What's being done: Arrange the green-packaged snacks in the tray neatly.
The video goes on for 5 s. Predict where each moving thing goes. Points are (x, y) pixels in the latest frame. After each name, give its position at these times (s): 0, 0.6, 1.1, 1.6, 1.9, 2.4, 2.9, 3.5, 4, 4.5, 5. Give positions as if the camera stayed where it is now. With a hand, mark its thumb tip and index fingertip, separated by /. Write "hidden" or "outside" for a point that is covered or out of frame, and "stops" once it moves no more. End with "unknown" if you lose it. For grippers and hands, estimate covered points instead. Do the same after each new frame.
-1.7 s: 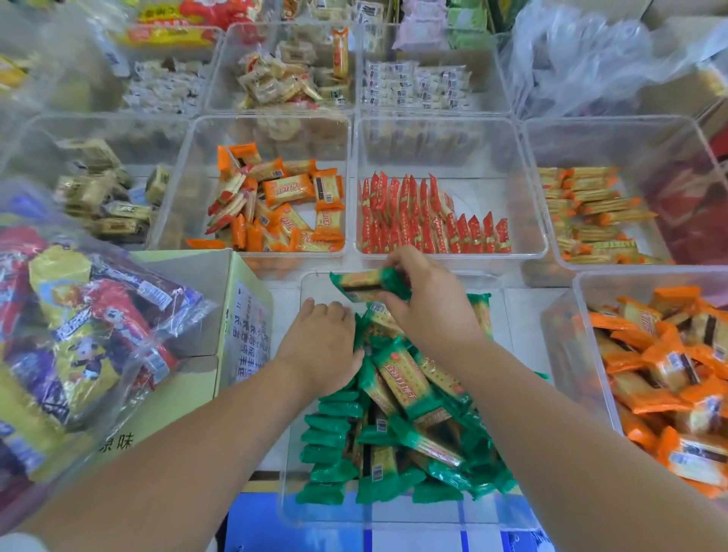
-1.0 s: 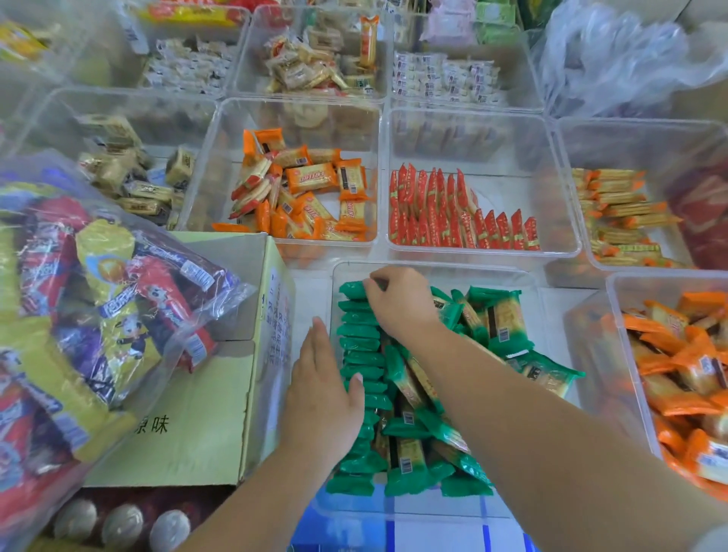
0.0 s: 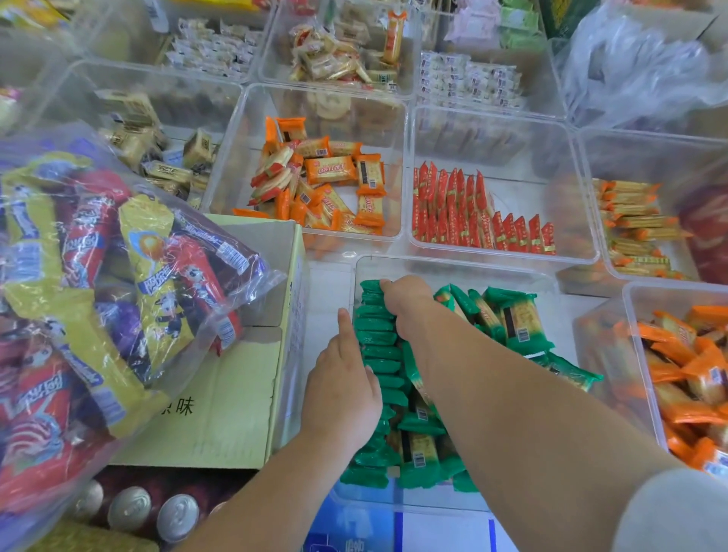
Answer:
green cracker packet: hidden hidden hidden hidden (481, 439) (481, 439) (481, 439) (481, 439) (502, 462) (514, 482) (405, 471)
left hand: (366, 358)/(335, 304) (360, 362)/(337, 319) (346, 422)/(370, 406) (346, 422)/(370, 404) (345, 422)/(367, 401) (366, 468)/(363, 407) (350, 465)/(342, 441) (352, 459)/(332, 416) (447, 516)/(440, 443) (439, 528)/(443, 471) (394, 481)/(389, 454)
right hand: (384, 282)/(386, 290) (392, 308)/(390, 295) (390, 367)/(377, 381) (379, 358)/(364, 371) (371, 358)/(369, 361) (386, 421)/(414, 434) (387, 458)/(374, 440) (411, 474)/(396, 445) (492, 494)/(476, 456) (533, 491)/(528, 459) (456, 467)/(439, 470)

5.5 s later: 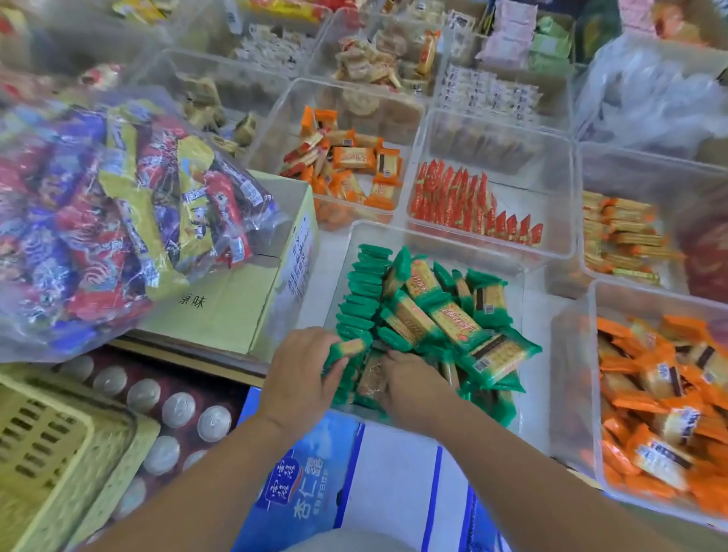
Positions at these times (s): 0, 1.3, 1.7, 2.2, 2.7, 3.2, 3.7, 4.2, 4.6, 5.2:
green cracker packet: (347, 349) (347, 350) (359, 372) (366, 376) (382, 361) hidden hidden hidden hidden hidden
green cracker packet: (371, 377) (372, 398) (373, 395) (376, 395) (384, 397) stops
green cracker packet: hidden hidden hidden hidden hidden (437, 388) (438, 385) (393, 345) (387, 354) (388, 354)
left hand: (343, 355)/(336, 347) (339, 360)/(337, 346) (365, 380)/(359, 368) (365, 381)/(381, 367) (384, 382)/(393, 370) (389, 376)/(392, 346) (382, 376)/(377, 358) (376, 372)/(380, 365) (366, 378)/(380, 346) (360, 370)/(376, 329)
right hand: (380, 392)/(385, 377) (382, 404)/(371, 381) (380, 405)/(372, 388) (397, 408)/(387, 391) (408, 396)/(397, 373) (438, 405)/(431, 378) (436, 387)/(448, 385) (408, 347)/(395, 332) (395, 362)/(382, 341) (391, 333)/(398, 347)

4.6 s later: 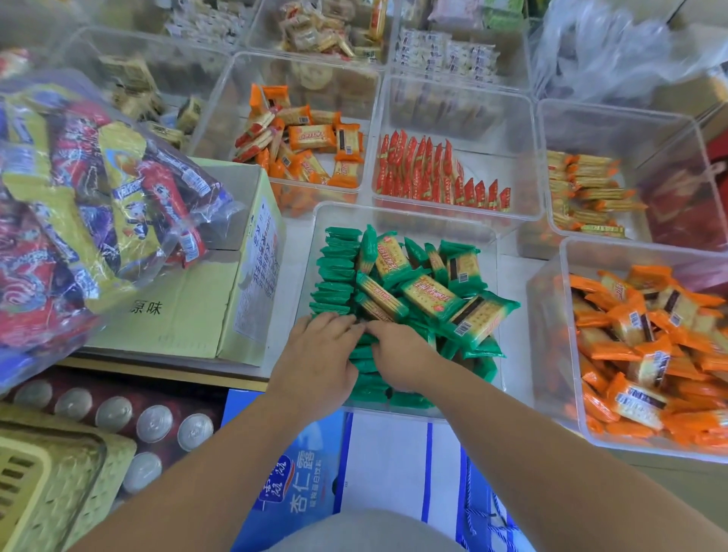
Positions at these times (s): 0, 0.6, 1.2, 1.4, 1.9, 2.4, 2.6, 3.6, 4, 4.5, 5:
bunch of green cracker packets: (380, 299) (380, 299) (374, 294) (363, 295) (382, 281) (366, 318) (372, 315) (371, 324) stops
green cracker packet: hidden hidden hidden hidden (367, 305) hidden hidden (368, 301) (368, 295) (367, 285) (372, 293)
left hand: (348, 365)/(359, 331) (341, 358)/(353, 313) (357, 361)/(367, 326) (356, 361)/(369, 325) (357, 359)/(365, 326) (346, 357)/(348, 337) (359, 359)/(367, 306) (355, 358)/(370, 308) (356, 358)/(373, 309) (358, 360)/(372, 317) (358, 361)/(372, 318)
right hand: (376, 345)/(361, 325) (369, 316)/(379, 329) (368, 305)/(377, 279) (353, 309)/(368, 277) (377, 294)/(384, 261) (369, 335)/(362, 307) (371, 320)/(372, 317) (381, 299)/(358, 286) (383, 289)/(362, 276) (385, 297)/(367, 260) (384, 308)/(376, 278)

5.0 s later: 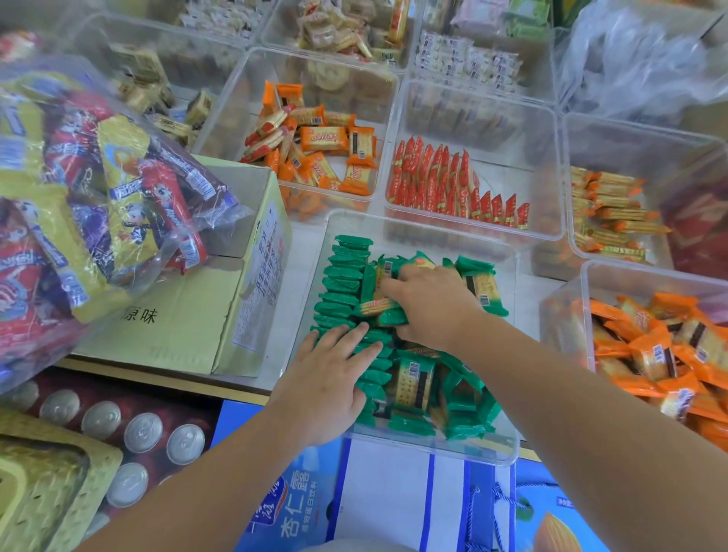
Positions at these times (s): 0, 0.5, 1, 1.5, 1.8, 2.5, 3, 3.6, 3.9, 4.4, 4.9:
green cracker packet: hidden hidden (415, 274) (415, 274) (415, 274) (404, 267) (386, 272) (386, 278) (397, 280) (436, 318) (422, 371)
green cracker packet: hidden hidden hidden hidden hidden hidden hidden hidden hidden (383, 281) (412, 269)
green cracker packet: hidden hidden hidden hidden hidden hidden hidden hidden (404, 253) (466, 289) (444, 361)
left hand: (361, 381)/(379, 335) (360, 384)/(377, 339) (362, 382)/(377, 339) (364, 380)/(373, 323) (363, 381)/(372, 321) (380, 372)/(378, 303) (378, 358)/(380, 303) (376, 358)/(378, 305) (377, 358)/(378, 306) (387, 354)/(383, 307) (380, 288)/(407, 266)
right hand: (392, 325)/(385, 292) (395, 319)/(380, 292) (360, 318)/(366, 308) (376, 319)/(373, 306) (384, 307)/(374, 299) (416, 275)/(411, 240) (381, 295)/(386, 263) (393, 296)/(381, 259) (405, 274)/(391, 225) (447, 311)/(455, 268) (433, 383)/(435, 344)

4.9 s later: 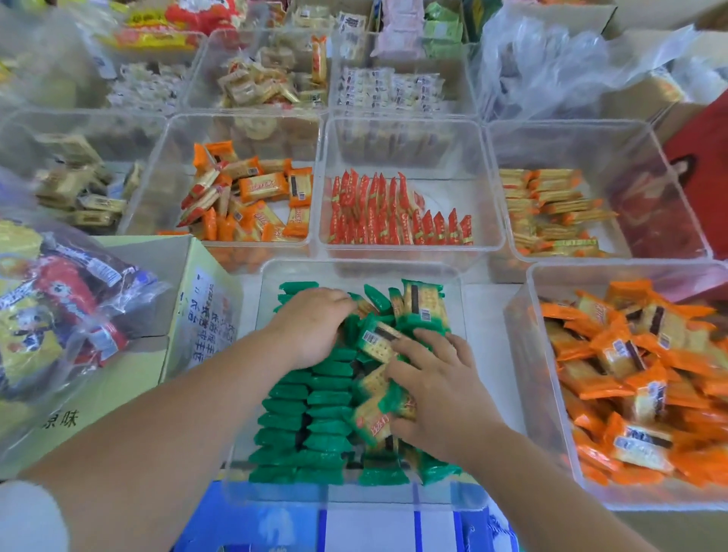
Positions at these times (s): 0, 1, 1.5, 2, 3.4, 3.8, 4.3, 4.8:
green cracker packet: (359, 305) (371, 302) (364, 311) (353, 311) (359, 318) (350, 318) (348, 309) (349, 317)
green cracker packet: (399, 401) (410, 395) stops
left hand: (330, 330)/(356, 302) (347, 341)/(359, 314) (348, 341)/(364, 312) (353, 325)/(376, 279) (345, 335)/(369, 295) (350, 344)/(355, 301) (333, 317)/(356, 286) (336, 334)/(365, 297)
right hand: (390, 427)/(389, 383) (399, 418)/(392, 355) (399, 416)/(395, 354) stops

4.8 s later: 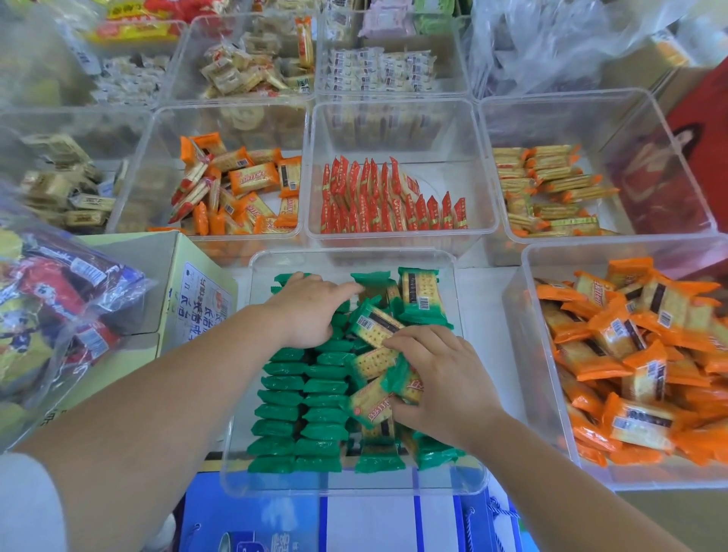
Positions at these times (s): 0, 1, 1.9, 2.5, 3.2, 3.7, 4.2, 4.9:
green cracker packet: (341, 307) (341, 313) (320, 317) (303, 320) stops
green cracker packet: (405, 380) (405, 380) (413, 354) (322, 264) (322, 295) stops
green cracker packet: hidden hidden hidden hidden hidden (381, 324) (322, 260) (326, 279)
left hand: (330, 325)/(358, 287) (350, 353)/(349, 303) (339, 351)/(334, 292) (300, 367)/(279, 306) (298, 362)/(284, 305) (303, 363)/(291, 311) stops
right hand: (389, 401)/(386, 342) (389, 401)/(387, 341) (388, 364)/(394, 327) (327, 266)/(320, 252) (321, 292)/(318, 285) (352, 352)/(395, 336) (326, 263)/(334, 249) (329, 267)/(333, 275)

